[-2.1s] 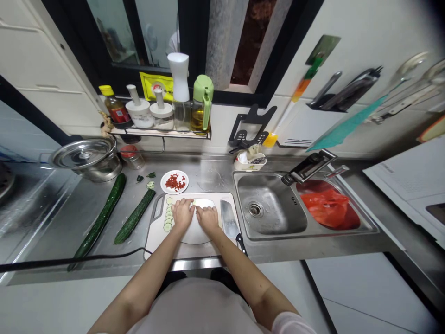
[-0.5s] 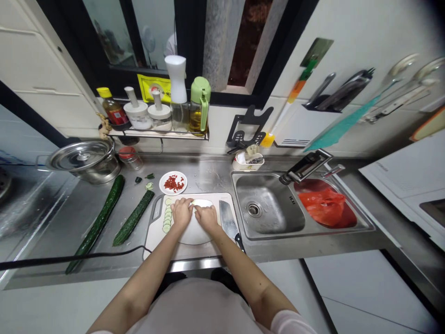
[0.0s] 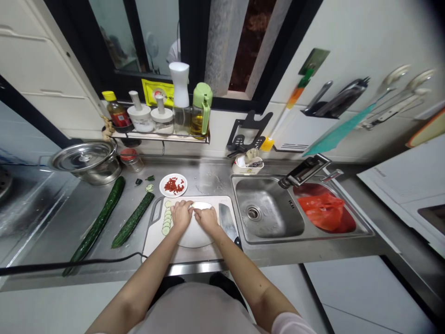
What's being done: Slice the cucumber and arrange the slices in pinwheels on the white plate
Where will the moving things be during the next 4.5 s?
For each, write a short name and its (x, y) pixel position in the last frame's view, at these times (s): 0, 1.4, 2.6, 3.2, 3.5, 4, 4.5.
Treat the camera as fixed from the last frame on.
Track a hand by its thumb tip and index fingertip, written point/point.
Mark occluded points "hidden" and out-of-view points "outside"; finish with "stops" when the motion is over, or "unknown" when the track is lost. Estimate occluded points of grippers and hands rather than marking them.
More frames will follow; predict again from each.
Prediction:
left hand: (192, 206)/(193, 203) (192, 206)/(193, 203) (161, 231)/(159, 229) (163, 233)/(161, 233) stops
right hand: (196, 213)/(194, 211) (197, 212)/(196, 213) (211, 220)/(208, 219) (210, 227)/(207, 226) (212, 229)/(208, 228) (210, 230)/(207, 229) (209, 232)/(205, 231)

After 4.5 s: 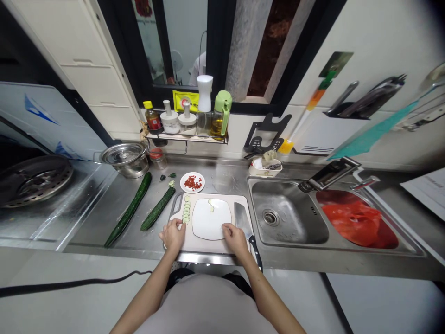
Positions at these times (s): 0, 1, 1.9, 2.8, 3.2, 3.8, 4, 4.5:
thin cucumber slice: (184, 222) (204, 218) (209, 219) (211, 215) (211, 207) (211, 205) stops
left hand: (183, 224)/(182, 223) (202, 213)/(201, 212) (210, 214)/(205, 203) (209, 216)/(207, 215) (208, 209)/(208, 207) (207, 205)/(207, 204) stops
right hand: (225, 227)/(221, 226) (209, 216)/(207, 216) (211, 216)/(211, 221) (214, 216)/(214, 216) (215, 208)/(214, 207) (215, 203)/(213, 203) stops

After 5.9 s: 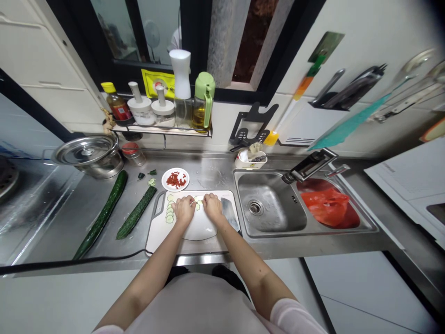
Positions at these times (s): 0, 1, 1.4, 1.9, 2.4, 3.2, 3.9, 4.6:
thin cucumber slice: (169, 219) (169, 219) (169, 219) (169, 219) (169, 219) (169, 219) (166, 221) (183, 219)
left hand: (194, 202)/(193, 202) (194, 202)/(193, 202) (192, 201)/(192, 203) (186, 214)/(186, 212) (170, 229)/(170, 226) (163, 224)/(161, 222) (167, 220)/(166, 221) (182, 219)/(179, 208)
right hand: (203, 200)/(204, 200) (203, 201)/(204, 201) (208, 209)/(207, 210) (210, 217)/(208, 220) (211, 224)/(208, 227) (212, 227)/(209, 230) (210, 228)/(207, 232) (188, 218)/(185, 213)

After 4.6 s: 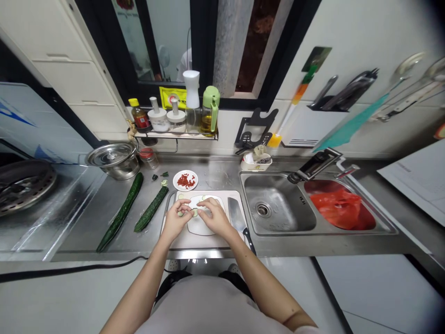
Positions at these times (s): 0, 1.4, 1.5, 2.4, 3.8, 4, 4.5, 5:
thin cucumber slice: (194, 212) (200, 199) (200, 199) (206, 208) (217, 217) stops
left hand: (193, 211)/(190, 202) (201, 201)/(195, 191) (201, 202)/(195, 191) (206, 204)/(199, 194) (215, 213)/(215, 211) stops
right hand: (199, 209)/(196, 206) (203, 205)/(202, 206) (203, 204)/(202, 207) (208, 204)/(209, 210) (221, 217)/(218, 215) (222, 219)/(217, 217) (222, 216)/(225, 209) (222, 214)/(227, 214)

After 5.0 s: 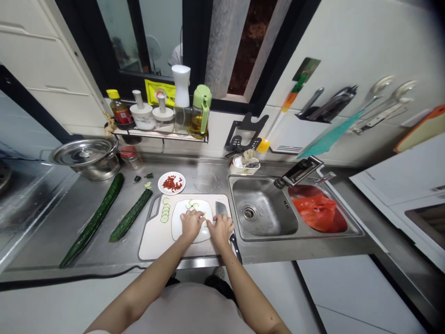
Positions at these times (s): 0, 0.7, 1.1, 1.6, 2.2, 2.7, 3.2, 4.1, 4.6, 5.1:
thin cucumber slice: (164, 219) (164, 219) (164, 219) (164, 219) (164, 219) (164, 219) (164, 219) (165, 217) (180, 215) (187, 223)
left hand: (204, 216)/(204, 215) (204, 215)/(205, 215) (204, 214)/(205, 214) (205, 215)/(205, 214) (201, 214)/(203, 211) (163, 223)/(164, 219) (159, 220)/(156, 219) (166, 214)/(164, 213) (181, 215)/(179, 213) (186, 224)/(186, 224)
right hand: (209, 219)/(213, 220) (207, 221)/(213, 219) (207, 220)/(213, 219) (208, 220)/(213, 219) (210, 216)/(216, 217) (214, 222)/(213, 223) (213, 223)/(212, 224) (210, 220)/(208, 221) (182, 215)/(180, 214) (191, 220)/(189, 223)

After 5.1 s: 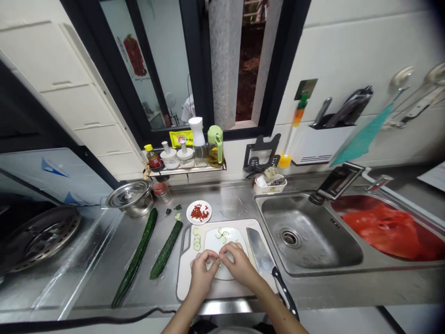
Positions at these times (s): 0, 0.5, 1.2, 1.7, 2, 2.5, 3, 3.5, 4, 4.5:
left hand: (218, 259)/(218, 259) (219, 262)/(220, 261) (214, 260)/(218, 253) (215, 249)/(219, 263) (218, 249)/(217, 255) (222, 255)/(216, 249) (221, 253)/(216, 245) (220, 254)/(218, 245) (224, 250)/(219, 245) (228, 253)/(225, 246)
right hand: (222, 253)/(221, 258) (223, 256)/(223, 264) (218, 255)/(219, 259) (219, 249)/(219, 254) (221, 251)/(221, 255) (222, 254)/(222, 258) (222, 254)/(220, 257) (220, 253)/(222, 258) (224, 250)/(226, 251) (230, 253)/(230, 255)

